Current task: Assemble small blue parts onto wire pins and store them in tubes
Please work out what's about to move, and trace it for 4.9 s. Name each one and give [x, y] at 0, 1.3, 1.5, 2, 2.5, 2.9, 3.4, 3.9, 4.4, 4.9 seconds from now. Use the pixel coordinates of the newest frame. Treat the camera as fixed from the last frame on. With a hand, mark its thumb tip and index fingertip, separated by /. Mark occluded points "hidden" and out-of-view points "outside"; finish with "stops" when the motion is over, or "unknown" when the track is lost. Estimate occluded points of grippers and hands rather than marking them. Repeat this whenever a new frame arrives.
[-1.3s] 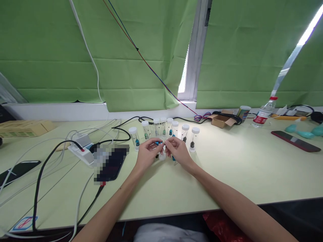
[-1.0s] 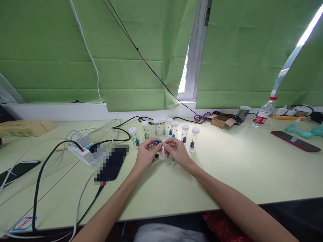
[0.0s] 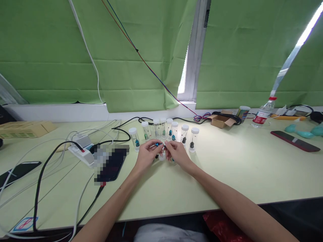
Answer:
right hand: [165, 141]/[167, 152] [165, 141]/[166, 152] [166, 141]/[167, 153] [163, 144]/[166, 146] [165, 142]/[167, 152] [162, 145]/[165, 144] [164, 143]/[167, 150] [164, 143]/[165, 149] [163, 145]/[164, 149] [163, 144]/[166, 152]

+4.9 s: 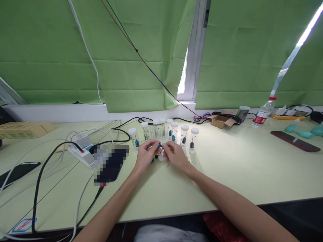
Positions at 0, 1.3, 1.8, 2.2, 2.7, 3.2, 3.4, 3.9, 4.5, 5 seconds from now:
right hand: [163, 144]/[165, 152] [161, 147]/[164, 155] [161, 148]/[164, 157] stops

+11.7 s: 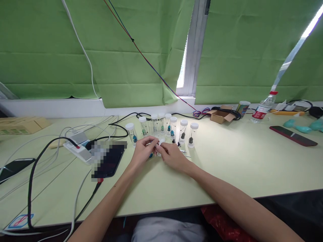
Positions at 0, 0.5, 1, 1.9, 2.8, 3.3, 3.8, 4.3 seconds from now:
right hand: [158, 146]/[162, 157] [158, 146]/[161, 156] [158, 147]/[162, 156] [159, 145]/[162, 156] [157, 146]/[160, 151] [161, 141]/[163, 153] [159, 144]/[161, 146] [159, 143]/[162, 147]

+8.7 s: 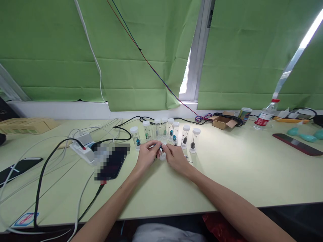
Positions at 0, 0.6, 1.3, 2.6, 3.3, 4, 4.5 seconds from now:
right hand: [163, 146]/[166, 157] [163, 146]/[166, 156] [163, 148]/[163, 153] [162, 148]/[164, 155] [162, 148]/[163, 154] [162, 149]/[162, 152] [161, 150]/[162, 151]

